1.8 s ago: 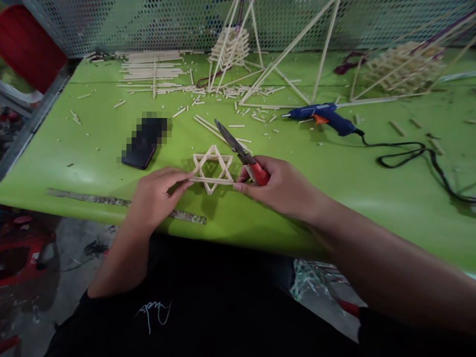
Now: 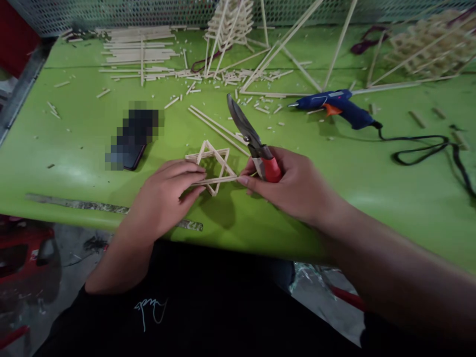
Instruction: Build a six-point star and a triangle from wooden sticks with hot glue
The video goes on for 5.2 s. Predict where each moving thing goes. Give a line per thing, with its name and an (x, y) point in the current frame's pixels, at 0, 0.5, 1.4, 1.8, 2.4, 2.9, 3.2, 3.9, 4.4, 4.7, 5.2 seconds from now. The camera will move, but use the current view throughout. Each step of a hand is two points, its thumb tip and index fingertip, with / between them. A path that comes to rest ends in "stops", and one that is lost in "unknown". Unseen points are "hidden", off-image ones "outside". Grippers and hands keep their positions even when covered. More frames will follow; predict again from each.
red-handled pruning shears: (263, 152) (262, 153) (292, 149) (296, 220) (290, 232) (275, 245) (261, 255) (276, 237) (306, 233) (294, 236) (269, 236)
right hand: (236, 178)/(248, 174) (234, 179)/(248, 175) (255, 165)/(276, 182) (276, 229)/(275, 245) (277, 244)/(298, 267) (268, 250)/(253, 263) (263, 267)/(241, 265) (275, 252)/(256, 252) (312, 233)/(268, 233) (295, 253)/(258, 230) (268, 255)/(242, 242)

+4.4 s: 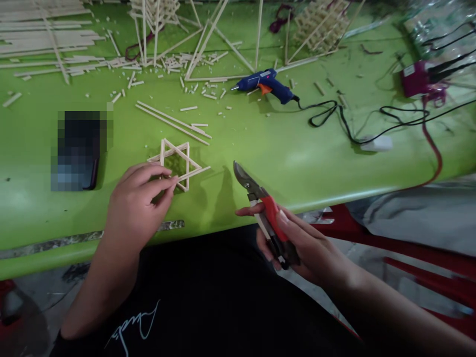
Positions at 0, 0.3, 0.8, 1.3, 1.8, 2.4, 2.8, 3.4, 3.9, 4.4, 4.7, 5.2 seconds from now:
red-handled pruning shears: (265, 203) (257, 209) (239, 216) (237, 215) (234, 216) (233, 214) (233, 213) (232, 214) (230, 214) (228, 217) (227, 216) (272, 214)
right hand: (268, 204)/(239, 211) (260, 224)/(231, 212) (242, 234)/(221, 226) (238, 231)/(218, 222) (238, 231)/(215, 225) (235, 231)/(214, 226) (235, 230)/(213, 223) (232, 236)/(214, 226) (231, 235)/(212, 224) (227, 234)/(210, 224) (223, 235)/(209, 223) (282, 232)/(248, 218)

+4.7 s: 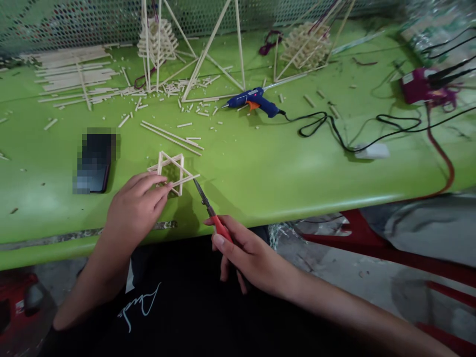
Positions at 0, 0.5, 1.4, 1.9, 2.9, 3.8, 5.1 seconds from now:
red-handled pruning shears: (215, 218) (252, 216) (231, 124) (224, 137) (218, 143) stops
short wooden stick: (178, 182) (177, 181) (167, 127) (156, 127) (163, 132) stops
left hand: (165, 191)/(174, 188) (165, 189)/(171, 185) (167, 133)/(174, 142) (161, 127)/(169, 143) (171, 132)/(173, 148) (174, 139)/(172, 151) (168, 143)/(173, 135)
right hand: (208, 233)/(201, 225) (258, 232)/(235, 220) (229, 127)/(229, 149) (219, 144)/(211, 156) (211, 148)/(208, 162) (214, 156)/(207, 165) (212, 149)/(207, 164)

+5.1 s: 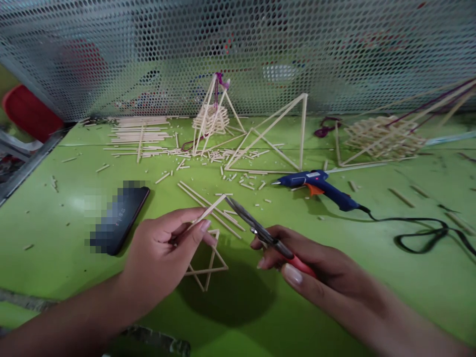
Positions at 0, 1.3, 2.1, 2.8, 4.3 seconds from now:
red-handled pruning shears: (278, 246) (263, 240) (283, 247) (290, 256) (290, 256)
short wooden stick: (205, 214) (203, 212) (209, 253) (199, 274) (208, 272)
left hand: (207, 225)/(216, 215) (203, 218)/(201, 232) (198, 258)/(200, 259) (191, 284)/(192, 261) (195, 275)/(201, 272)
right hand: (274, 263)/(256, 271) (243, 259)/(260, 252) (253, 256)/(252, 231) (222, 277)/(217, 280) (222, 271)/(219, 278)

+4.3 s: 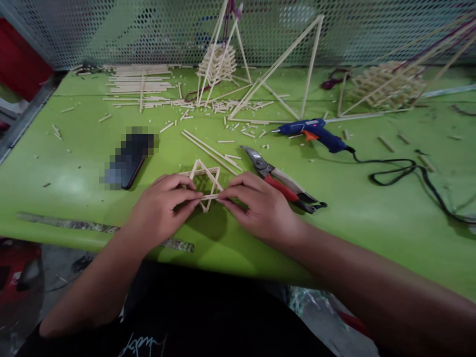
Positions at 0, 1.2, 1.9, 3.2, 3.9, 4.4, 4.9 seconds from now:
red-handled pruning shears: (278, 178) (278, 178) (287, 194) (254, 247) (249, 244) (245, 241) (243, 239)
right hand: (220, 195)/(218, 201) (219, 196)/(215, 199) (289, 207)/(300, 208) (259, 255)/(246, 280) (242, 248)/(248, 278) (237, 249)/(245, 276) (230, 247)/(240, 273)

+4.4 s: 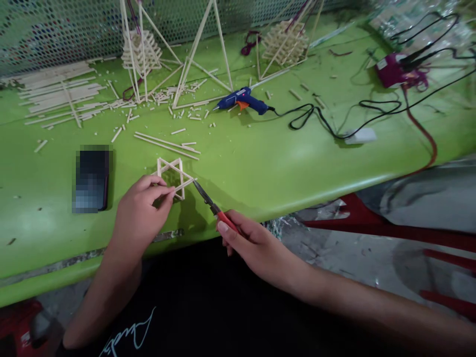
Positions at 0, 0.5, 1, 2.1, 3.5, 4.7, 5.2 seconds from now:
red-handled pruning shears: (219, 213) (217, 214) (228, 227) (200, 149) (209, 142) (212, 141) (206, 148)
short wooden stick: (179, 187) (179, 188) (181, 194) (153, 131) (138, 135) (148, 139) (153, 140)
left hand: (171, 191)/(175, 192) (171, 192)/(174, 193) (171, 198)/(174, 183) (149, 143)/(158, 144) (146, 130)/(155, 139) (151, 135)/(162, 147) (159, 137)/(167, 149)
right hand: (214, 222)/(226, 237) (209, 223)/(223, 237) (221, 237)/(239, 250) (192, 160)/(202, 162) (199, 153)/(224, 164) (204, 149)/(224, 149) (202, 159)/(201, 161)

